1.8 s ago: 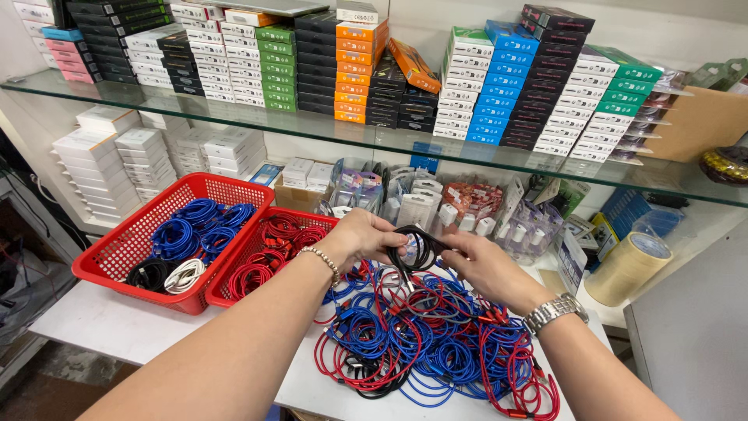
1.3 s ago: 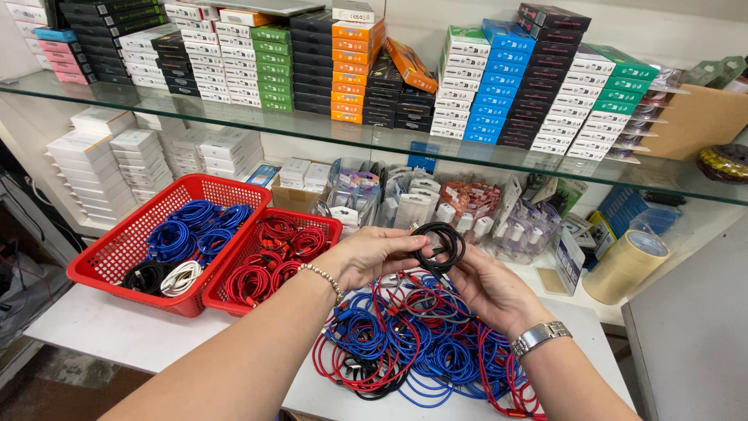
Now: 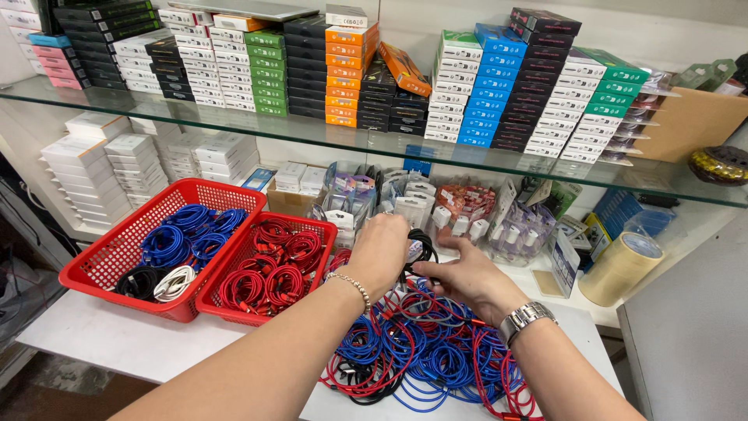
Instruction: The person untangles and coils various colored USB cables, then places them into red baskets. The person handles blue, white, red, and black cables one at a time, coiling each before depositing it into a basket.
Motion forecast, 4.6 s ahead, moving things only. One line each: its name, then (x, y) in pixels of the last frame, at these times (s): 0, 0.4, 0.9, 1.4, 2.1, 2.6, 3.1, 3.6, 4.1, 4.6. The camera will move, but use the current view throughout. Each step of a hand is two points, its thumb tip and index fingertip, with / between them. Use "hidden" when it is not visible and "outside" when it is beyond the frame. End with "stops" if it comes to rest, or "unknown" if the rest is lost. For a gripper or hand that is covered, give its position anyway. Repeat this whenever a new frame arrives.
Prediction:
coiled black USB cable: (418, 250) (409, 233) (417, 235) (420, 238) (298, 253) (177, 254) (147, 275) stops
left hand: (406, 241)/(401, 241) (400, 231)/(394, 237) (406, 231)/(399, 224) (407, 236)/(408, 234) (286, 257)/(277, 252) (150, 253)/(137, 255) (114, 275)/(103, 272) (131, 256)/(117, 253) (214, 234)/(211, 229) (357, 253)/(352, 252)
right hand: (418, 269)/(431, 247) (421, 248)/(423, 251) (452, 252)/(458, 235) (422, 258)/(420, 255) (319, 257)/(316, 253) (191, 252)/(196, 244) (154, 272)/(160, 265) (142, 260)/(159, 249) (217, 247)/(225, 242) (362, 270)/(365, 265)

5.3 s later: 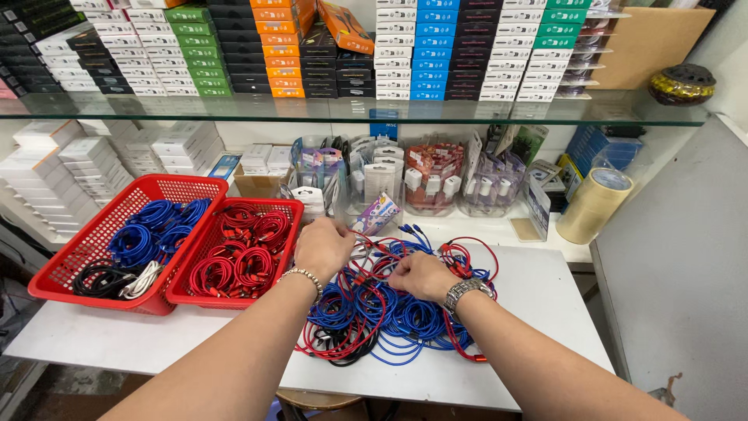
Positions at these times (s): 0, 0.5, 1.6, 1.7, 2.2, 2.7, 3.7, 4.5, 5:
red multi-head USB cable: (369, 260) (344, 257) (356, 247) (365, 237) (417, 222) (433, 219) (449, 182) (393, 221) (395, 215)
left hand: (351, 236)/(347, 235) (320, 244)/(316, 245) (329, 247)/(325, 250) (337, 260)/(326, 254) (396, 268)/(388, 240) (415, 208)/(412, 211) (347, 251)/(364, 277) (383, 211)/(383, 206) (339, 225)/(342, 235)
right hand: (391, 283)/(397, 283) (373, 292)/(381, 301) (375, 237)/(377, 235) (378, 205)/(379, 200) (460, 134)/(451, 121) (538, 188)/(545, 180) (480, 145)/(481, 148) (408, 211)/(408, 226) (527, 133)/(524, 125)

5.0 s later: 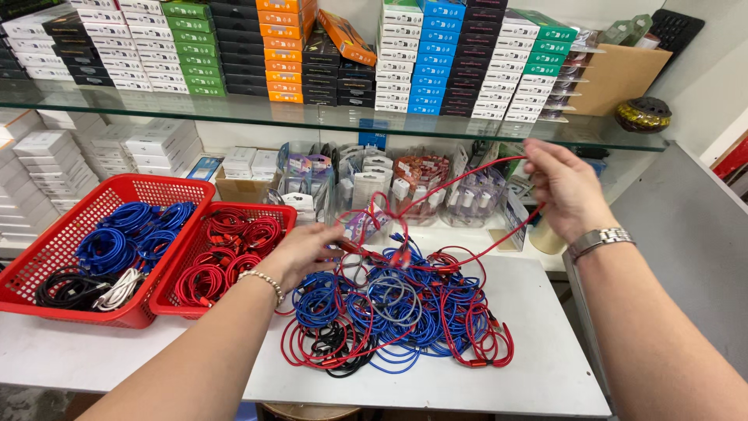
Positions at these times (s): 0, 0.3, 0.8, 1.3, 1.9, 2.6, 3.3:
red multi-head USB cable: (400, 222) (400, 199) (364, 196) (365, 210) (394, 207) (384, 183) (366, 206)
left hand: (342, 231)/(342, 241) (307, 181)/(314, 192) (316, 140)/(336, 140) (346, 167)/(366, 167) (369, 204)/(372, 229) (344, 145)/(364, 151) (335, 148)/(351, 153)
right hand: (531, 148)/(526, 141) (554, 153)/(553, 153) (483, 242)/(489, 258) (461, 249)/(464, 241) (452, 192)/(450, 194) (407, 220)/(401, 231) (394, 257)/(394, 271)

